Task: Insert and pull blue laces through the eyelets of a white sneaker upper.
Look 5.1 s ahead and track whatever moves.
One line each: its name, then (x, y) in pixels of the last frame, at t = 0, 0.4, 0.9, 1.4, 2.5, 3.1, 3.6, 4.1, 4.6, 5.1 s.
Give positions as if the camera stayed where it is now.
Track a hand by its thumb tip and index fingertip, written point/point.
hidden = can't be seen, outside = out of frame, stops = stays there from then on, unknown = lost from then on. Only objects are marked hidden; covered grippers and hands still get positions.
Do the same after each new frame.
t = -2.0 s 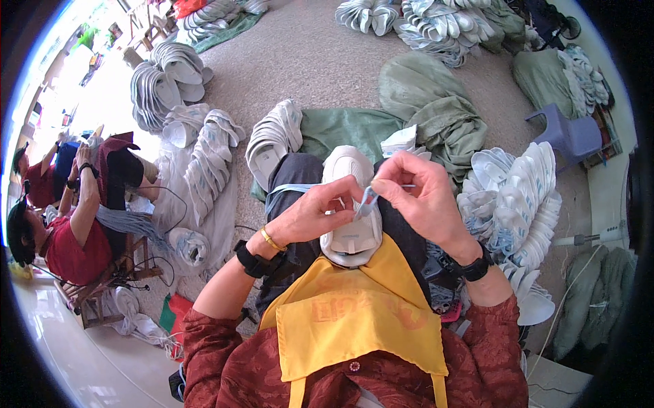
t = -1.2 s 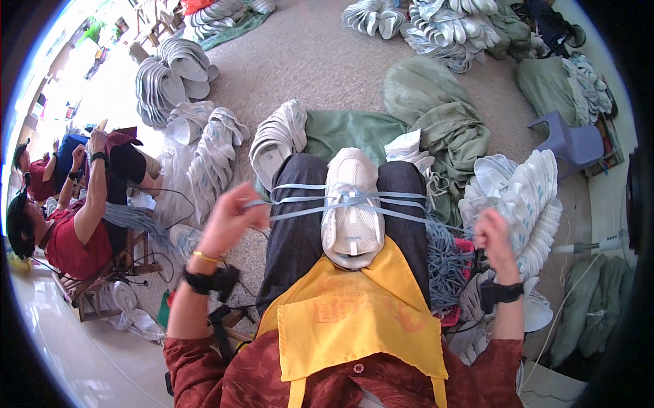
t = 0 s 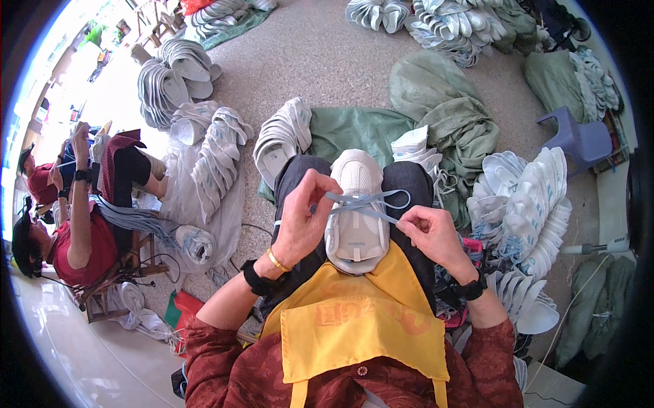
left hand: (329, 193)/(329, 188) (331, 219)/(315, 219) (348, 212)/(344, 203) (348, 206)/(343, 202) (350, 204)/(343, 199) (341, 217)/(331, 217) (242, 257)/(230, 255) (258, 254)/(253, 246) (329, 227)/(321, 225) (322, 225)/(316, 224)
right hand: (401, 224)/(403, 225) (411, 238)/(413, 243) (462, 269)/(465, 273) (376, 203)/(375, 196) (380, 209)/(383, 207) (382, 202)/(384, 201) (382, 201)/(384, 195) (382, 218)/(386, 211) (389, 228)/(394, 229) (399, 230)/(399, 220)

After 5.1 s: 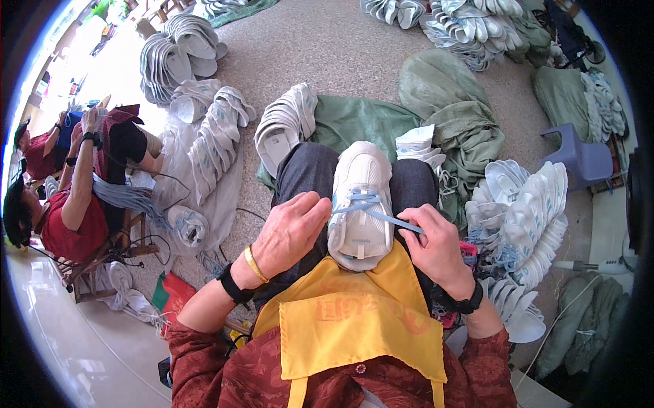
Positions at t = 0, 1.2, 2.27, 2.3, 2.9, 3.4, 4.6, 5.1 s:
left hand: (327, 218)/(321, 216) (161, 209)/(157, 208) (88, 144)/(87, 142) (85, 136)/(84, 134) (305, 240)/(294, 235) (318, 222)/(305, 216) (338, 204)/(324, 203) (341, 202)/(330, 194)
right hand: (404, 229)/(405, 219) (539, 228)/(537, 219) (552, 182)/(547, 181) (557, 177)/(552, 176) (403, 207)/(396, 198) (392, 200)/(387, 189) (389, 201)/(393, 198) (389, 201)/(397, 198)

